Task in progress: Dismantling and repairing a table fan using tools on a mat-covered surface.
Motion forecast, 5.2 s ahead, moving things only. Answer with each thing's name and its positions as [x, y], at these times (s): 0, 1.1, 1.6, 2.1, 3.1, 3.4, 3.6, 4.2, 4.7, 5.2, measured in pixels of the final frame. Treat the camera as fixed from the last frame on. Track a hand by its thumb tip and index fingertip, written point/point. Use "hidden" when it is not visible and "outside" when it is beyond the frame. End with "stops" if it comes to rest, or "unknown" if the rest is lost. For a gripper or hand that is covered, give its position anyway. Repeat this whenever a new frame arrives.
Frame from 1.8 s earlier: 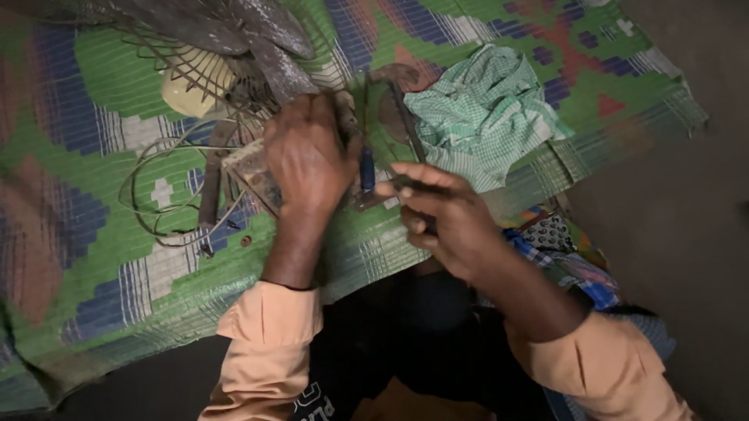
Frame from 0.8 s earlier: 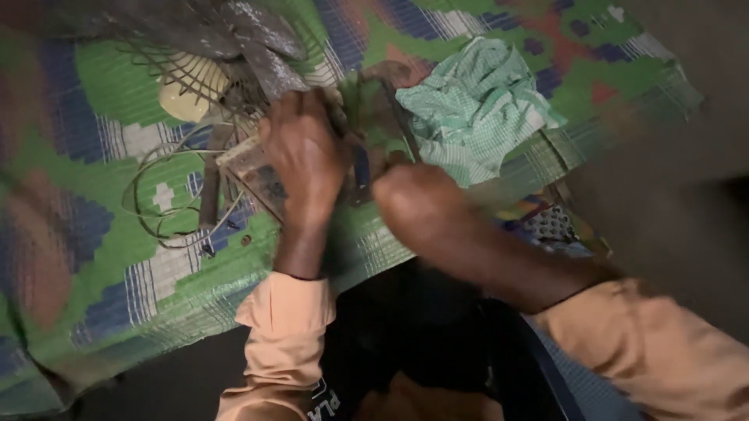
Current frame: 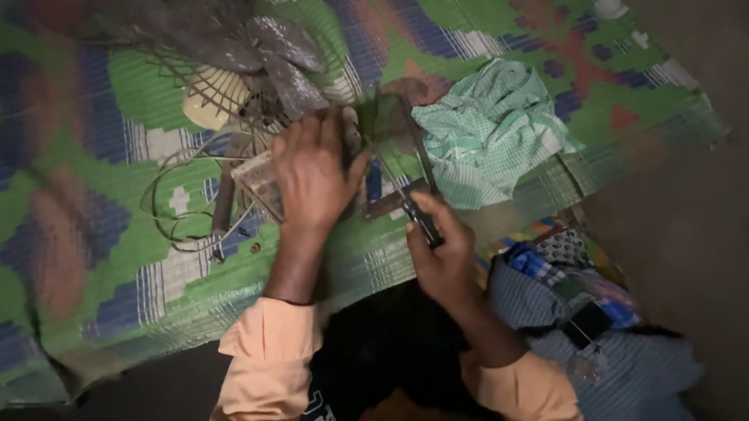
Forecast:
black-handled screwdriver: [406, 202] [387, 204] [417, 194] [396, 164] [409, 207] [404, 207] [404, 206] [398, 199] [411, 190] [411, 184]
left hand: [369, 153]/[334, 105] [370, 167]/[338, 104] [368, 174]/[338, 103] [359, 173]/[341, 104] [366, 166]/[337, 107] [366, 165]/[334, 111] [363, 161]/[332, 110] [362, 154]/[335, 119] [366, 141]/[345, 121] [366, 140]/[346, 130]
right hand: [411, 225]/[414, 197] [406, 230]/[405, 206] [427, 197]/[435, 180] [402, 181]/[416, 181] [413, 220]/[412, 193] [418, 229]/[419, 207] [417, 230]/[416, 201] [413, 227]/[406, 197] [430, 207]/[424, 186] [413, 204]/[410, 181]

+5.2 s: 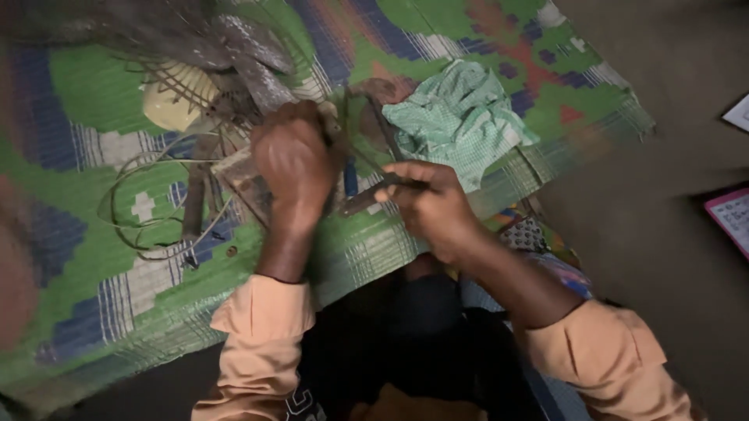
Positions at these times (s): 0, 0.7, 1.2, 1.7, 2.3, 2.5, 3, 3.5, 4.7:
black-handled screwdriver: [385, 175] [392, 185] [331, 195] [223, 146] [209, 154] [212, 151] [215, 154] [217, 153] [261, 149]
rusty claw hammer: [385, 129] [385, 129] [385, 129] [379, 129] [419, 103] [410, 104] [403, 120] [403, 125] [389, 171]
left hand: [339, 134]/[320, 125] [341, 152]/[312, 99] [329, 148]/[310, 106] [260, 97]/[272, 113] [240, 92]/[267, 98] [240, 91]/[268, 98] [242, 91]/[267, 95] [244, 92]/[267, 96] [273, 100]/[276, 118]
right hand: [388, 194]/[384, 173] [392, 204]/[389, 179] [379, 164]/[364, 155] [379, 152]/[388, 136] [425, 137]/[416, 123] [427, 125]/[422, 104] [425, 136]/[415, 111] [426, 144]/[417, 120] [399, 204]/[401, 182]

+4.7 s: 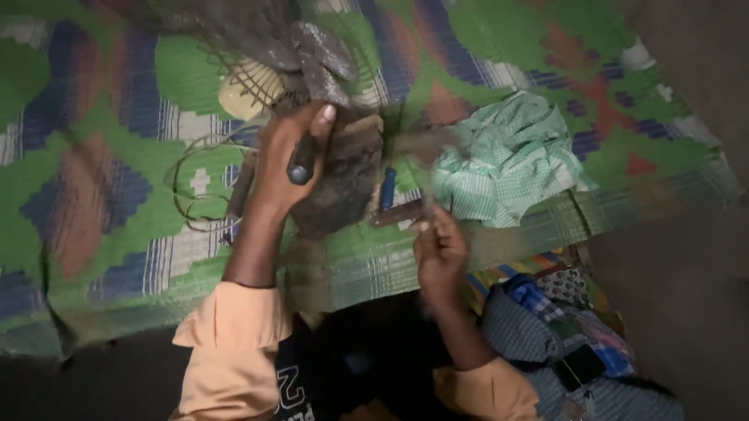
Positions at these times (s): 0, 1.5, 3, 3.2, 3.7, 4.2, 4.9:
black-handled screwdriver: [307, 150] [298, 156] [297, 163] [296, 157] [300, 163] [297, 157] [311, 175]
rusty claw hammer: [426, 189] [432, 170] [416, 160] [419, 154] [438, 157] [444, 179] [431, 180]
right hand: [430, 223]/[437, 203] [462, 194]/[457, 170] [446, 181]/[442, 160] [448, 181]/[442, 162] [459, 183]/[460, 166] [443, 221]/[449, 199] [438, 197]/[435, 177]

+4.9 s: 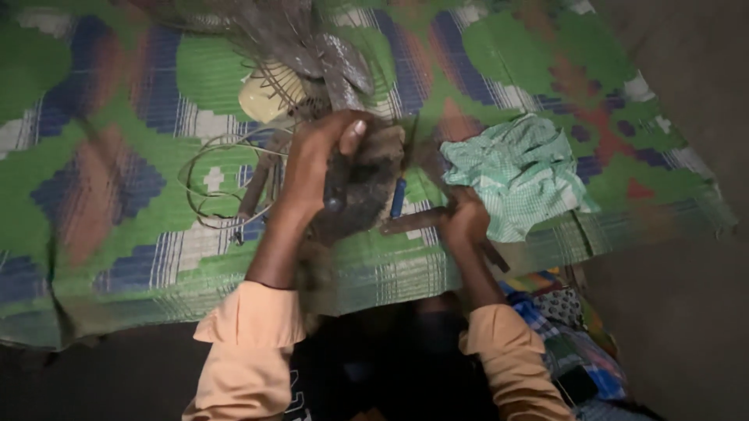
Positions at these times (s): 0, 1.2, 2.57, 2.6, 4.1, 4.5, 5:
black-handled screwdriver: [338, 173] [431, 213] [431, 200] [433, 200] [442, 196] [433, 199] [436, 188]
rusty claw hammer: [445, 187] [452, 174] stops
left hand: [358, 120]/[366, 115] [397, 164]/[365, 131] [382, 123]/[377, 128] [383, 122]/[378, 128] [405, 160]/[386, 127] [407, 155]/[392, 123] [409, 156]/[391, 117]
right hand: [450, 205]/[449, 185] [434, 230]/[437, 202] [442, 205]/[434, 185] [440, 205]/[432, 186] [441, 211]/[458, 170] [442, 214]/[433, 196] [446, 220]/[438, 182]

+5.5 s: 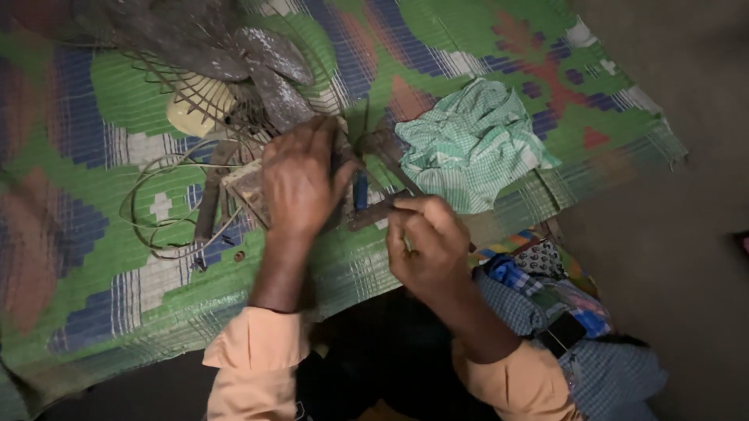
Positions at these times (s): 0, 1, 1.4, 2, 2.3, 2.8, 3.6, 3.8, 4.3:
right hand: [396, 217]/[401, 217] [401, 216]/[404, 201] [401, 218]/[405, 204] [406, 213]/[411, 198] [407, 212]/[408, 197] [405, 213]/[408, 195] [405, 220]/[401, 197] [398, 221]/[395, 195] [399, 220]/[391, 194]

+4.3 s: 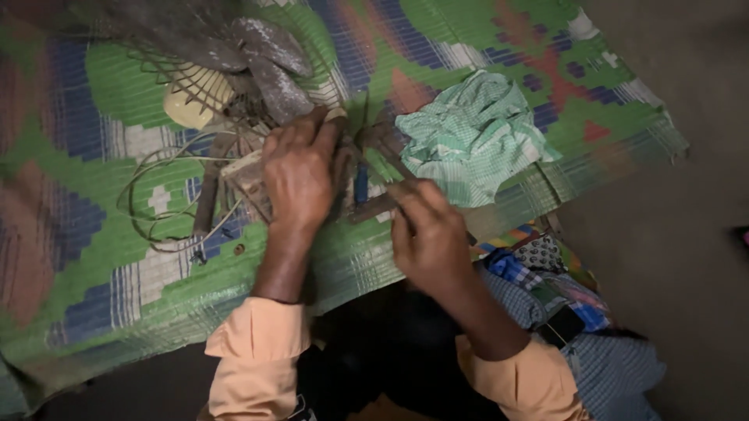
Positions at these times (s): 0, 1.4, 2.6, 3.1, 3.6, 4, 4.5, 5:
left hand: [346, 150]/[334, 121] [351, 154]/[332, 118] [352, 154]/[334, 118] [352, 154]/[333, 117] [351, 153]/[331, 119] [352, 153]/[332, 116] [356, 182]/[344, 167] [372, 167]/[375, 170]
right hand: [398, 211]/[390, 185] [401, 209]/[397, 182] [401, 210]/[394, 193] [404, 205]/[403, 184] [400, 204]/[403, 185] [401, 211]/[394, 184] [402, 208]/[395, 183] [408, 212]/[410, 182]

